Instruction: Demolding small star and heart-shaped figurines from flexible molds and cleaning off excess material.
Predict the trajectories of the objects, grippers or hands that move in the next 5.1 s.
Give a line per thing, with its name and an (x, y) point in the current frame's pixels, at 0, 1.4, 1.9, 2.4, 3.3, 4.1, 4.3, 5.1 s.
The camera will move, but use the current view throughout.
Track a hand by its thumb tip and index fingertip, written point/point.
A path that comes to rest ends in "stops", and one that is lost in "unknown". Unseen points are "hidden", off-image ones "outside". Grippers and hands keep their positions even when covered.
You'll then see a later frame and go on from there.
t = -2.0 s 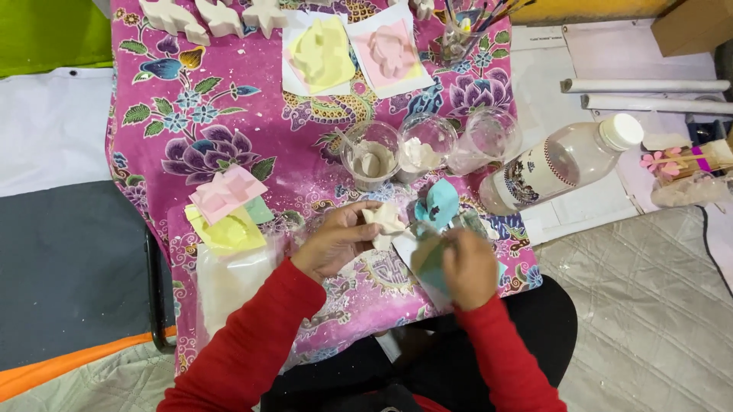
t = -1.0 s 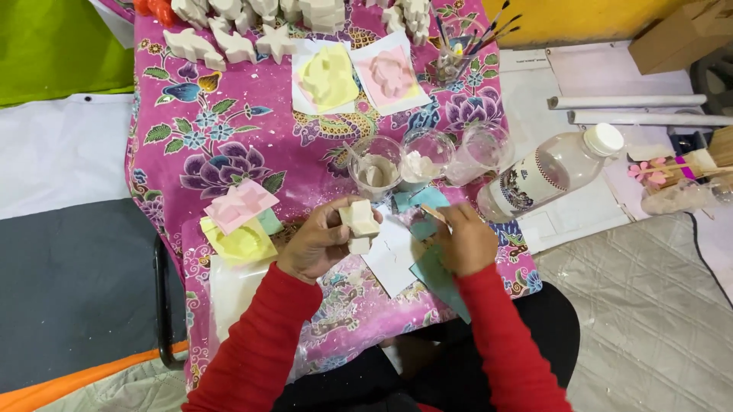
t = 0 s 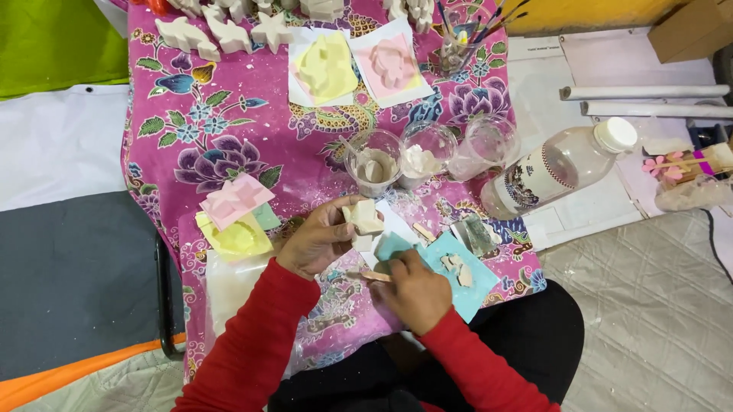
white plaster star figurine: (364, 221) (361, 221) (366, 225) (366, 225) (368, 230) (368, 229) (373, 230) (421, 220)
wooden craft stick: (376, 276) (377, 269) (398, 260) (464, 254) (448, 249) (432, 235) (421, 215) (450, 233)
rounded teal flexible mold: (393, 250) (458, 235) (458, 235) (458, 235) (436, 237) (446, 219) (433, 202) (435, 203)
flat teal mold sheet: (460, 275) (460, 275) (460, 275) (442, 287) (434, 281) hidden hidden (436, 255)
white paper sheet: (386, 232) (377, 262) stops
left hand: (350, 229)/(363, 205) (346, 231)/(362, 203) (349, 233)/(364, 206) (353, 232)/(367, 206) (354, 237)/(369, 212) (354, 236)/(367, 210) (363, 235)/(372, 211) (420, 228)/(422, 203)
right hand: (389, 283)/(396, 264) (396, 276)/(406, 268) (404, 266)/(409, 251) (453, 268)/(472, 247) (457, 264)/(464, 259) (443, 243)/(445, 228) (428, 223)/(434, 206) (461, 236)/(457, 235)

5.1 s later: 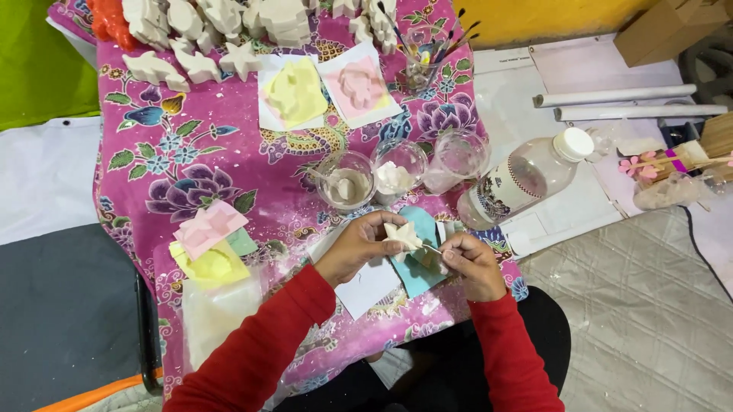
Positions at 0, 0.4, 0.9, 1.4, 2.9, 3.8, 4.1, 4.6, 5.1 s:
wooden craft stick: (433, 248) (436, 238) (458, 265) (426, 254) (436, 235) (441, 233) (421, 238) stops
left hand: (402, 246)/(403, 221) (398, 245)/(398, 221) (395, 248)/(396, 228) (395, 249)/(396, 228) (403, 268)/(399, 232) (400, 260)/(398, 228) (393, 247)/(397, 221) (391, 248)/(399, 225) (391, 234)/(396, 215)
right hand: (444, 252)/(440, 250) (443, 250)/(442, 244) (464, 265)/(460, 258) (434, 263)/(429, 252) (413, 251)/(418, 250) (424, 249)/(425, 238) (432, 246)/(416, 234) (426, 240)/(418, 248) (429, 246)/(421, 238)

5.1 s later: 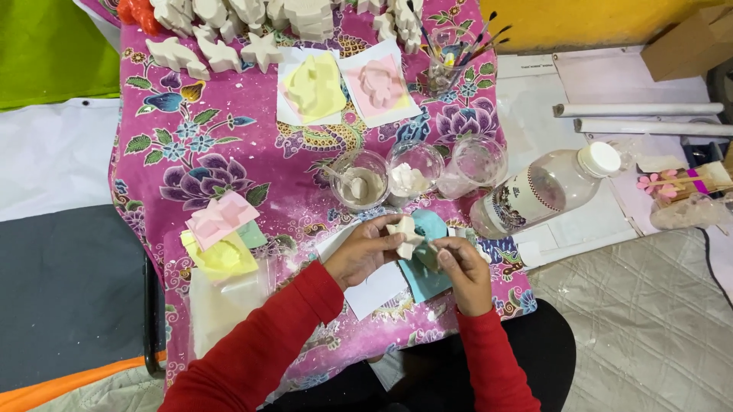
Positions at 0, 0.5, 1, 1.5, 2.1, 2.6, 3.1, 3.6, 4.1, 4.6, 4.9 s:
wooden craft stick: (433, 246) (416, 249) (416, 248) (442, 243) (450, 243) (427, 239) (428, 239) (419, 247) stops
right hand: (439, 251)/(431, 243) (420, 254)/(417, 241) (419, 251)/(418, 243) (422, 242)/(426, 239) (430, 242)/(432, 238) (434, 246)/(431, 247) (436, 243)/(433, 246) (426, 251)/(423, 255) (430, 253)/(426, 257) (424, 253)/(424, 255) (423, 252)/(424, 254)

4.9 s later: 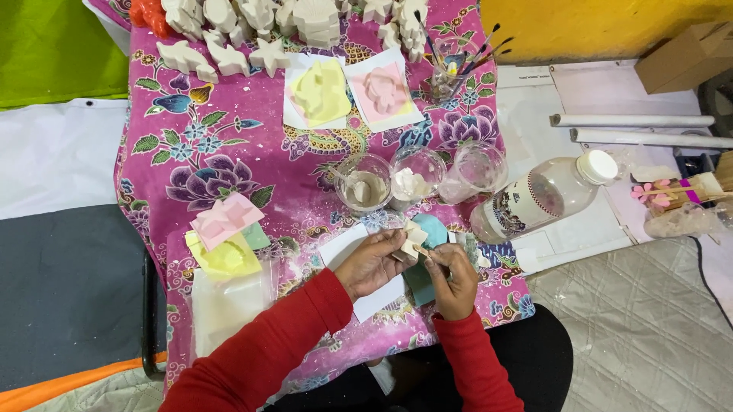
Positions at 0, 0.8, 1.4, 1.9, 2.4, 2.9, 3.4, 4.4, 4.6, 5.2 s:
white plaster star figurine: (412, 239) (416, 244) (415, 251) (420, 261) stops
wooden craft stick: (423, 251) (431, 257) (446, 250) (440, 251) (434, 254) (435, 267) (434, 264) (438, 261) (437, 259) (446, 250)
left hand: (398, 233)/(407, 235) (404, 237)/(414, 236) (412, 249)/(415, 233) (413, 263)/(418, 246) (411, 259)/(416, 243) (413, 265)/(418, 245) (411, 263)/(417, 245) (417, 262)/(424, 239) stops
right hand: (428, 256)/(428, 258) (434, 257)/(429, 261) (451, 256)/(449, 254) (447, 257)/(445, 255) (442, 259)/(442, 256) (445, 269)/(442, 270) (441, 266)/(439, 265) (445, 269)/(444, 260) (445, 267)/(441, 262) (448, 257)/(449, 248)

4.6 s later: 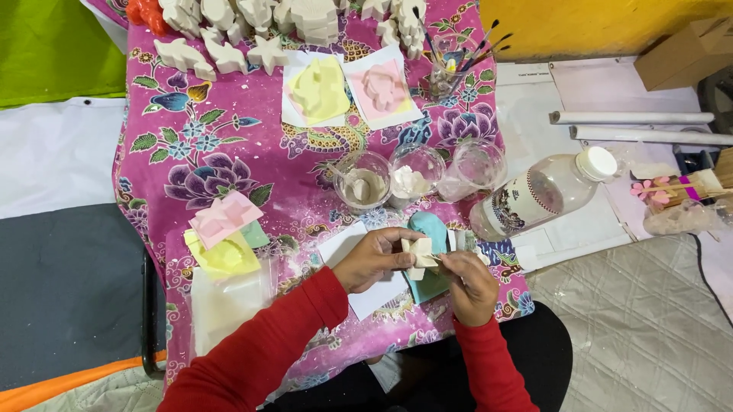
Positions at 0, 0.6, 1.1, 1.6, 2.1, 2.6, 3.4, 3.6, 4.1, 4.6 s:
wooden craft stick: (435, 256) (444, 248) (432, 252) (433, 259) (438, 258) (439, 259) (430, 256) (428, 258) (432, 257) (455, 246)
left hand: (413, 259)/(421, 237) (415, 260)/(421, 239) (415, 260)/(423, 242) (413, 261)/(421, 241) (413, 258)/(421, 239) (413, 260)/(420, 241) (411, 260)/(419, 240) (413, 263)/(422, 242) (412, 258)/(420, 238) (417, 275)/(418, 231)
right hand: (443, 264)/(439, 259) (445, 254)/(447, 246) (437, 261)/(440, 256) (441, 266)/(441, 260) (444, 264)/(440, 259) (446, 262)/(440, 258) (438, 259)/(439, 255) (436, 261)/(437, 258) (438, 263)/(435, 260) (431, 266)/(438, 245)

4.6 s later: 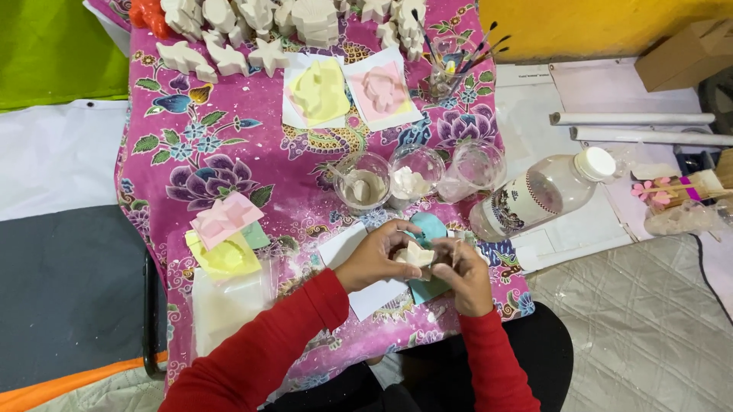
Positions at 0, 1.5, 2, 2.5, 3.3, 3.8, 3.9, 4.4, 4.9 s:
wooden craft stick: (455, 247) (422, 262) (430, 247) (428, 250) (425, 251) (427, 250) (428, 250) (425, 254) (427, 256)
left hand: (417, 276)/(418, 232) (406, 263)/(417, 242) (409, 264)/(419, 246) (411, 264)/(420, 247) (406, 256)/(414, 240) (408, 260)/(416, 244) stops
right hand: (430, 267)/(438, 246) (431, 264)/(427, 261) (439, 246)/(434, 249) (437, 249)/(433, 253) (433, 250)/(429, 254) (436, 249)/(433, 255) (436, 250)/(432, 256) (433, 253)/(430, 258) (438, 258)/(435, 260)

